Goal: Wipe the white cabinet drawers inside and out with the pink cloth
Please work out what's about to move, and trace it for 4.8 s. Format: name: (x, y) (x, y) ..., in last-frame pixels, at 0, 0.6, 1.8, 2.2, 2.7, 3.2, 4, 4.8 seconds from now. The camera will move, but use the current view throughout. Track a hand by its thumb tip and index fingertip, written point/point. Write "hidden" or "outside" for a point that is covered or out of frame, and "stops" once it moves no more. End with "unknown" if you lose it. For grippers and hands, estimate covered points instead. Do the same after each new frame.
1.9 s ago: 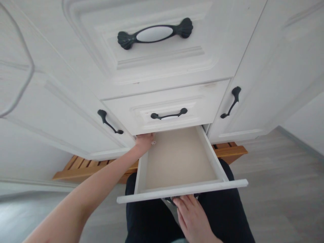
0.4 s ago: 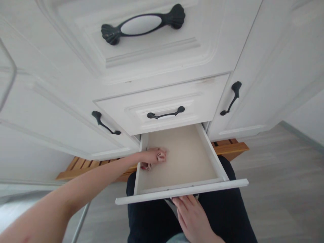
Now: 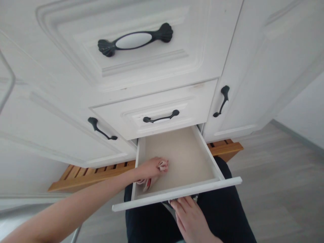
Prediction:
pink patterned cloth: (158, 169) (176, 154) hidden (200, 158) (209, 171) (202, 173) (139, 189) (157, 184)
white drawer with black handle: (175, 170) (175, 171) (178, 171) (175, 175) (174, 170) (176, 169) (179, 167) (181, 168)
left hand: (165, 170)/(166, 170) (176, 163)/(182, 157) unknown

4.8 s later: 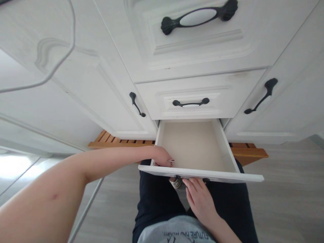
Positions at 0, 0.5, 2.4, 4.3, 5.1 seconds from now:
pink patterned cloth: (170, 163) (165, 150) hidden (166, 125) (218, 131)
white drawer with black handle: (195, 155) (192, 153) (192, 155) (186, 128) (186, 128)
left hand: (170, 167)/(166, 168) (180, 145)/(180, 152) unknown
right hand: (189, 188)/(181, 179) (188, 188)/(180, 180) (188, 189)/(181, 179) (205, 194)/(200, 185) (206, 198)/(200, 189)

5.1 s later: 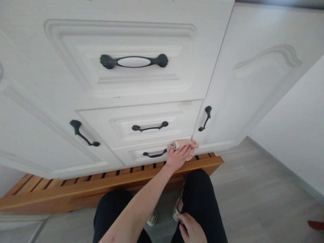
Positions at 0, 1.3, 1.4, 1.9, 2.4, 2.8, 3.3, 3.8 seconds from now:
pink patterned cloth: (185, 148) (179, 145) (170, 147) (124, 155) (146, 155) (172, 152) (141, 164) (127, 159)
left hand: (186, 156)/(192, 148) (174, 150)/(185, 146) (168, 153)/(180, 150) (132, 162)/(133, 155) (156, 160)/(156, 153) (179, 162)/(183, 155) (141, 171)/(150, 166) (139, 160)/(136, 155)
right hand: (184, 228)/(176, 219) (183, 230)/(176, 223) (183, 229)/(177, 222) (181, 232)/(175, 226) stops

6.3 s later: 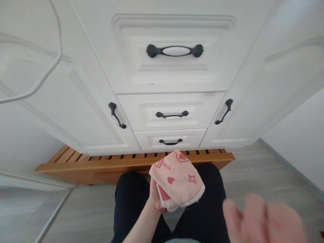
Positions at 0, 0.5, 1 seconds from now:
pink patterned cloth: (177, 180) (178, 171) (172, 168)
left hand: (158, 168)/(177, 167) (168, 161)/(182, 161) unknown

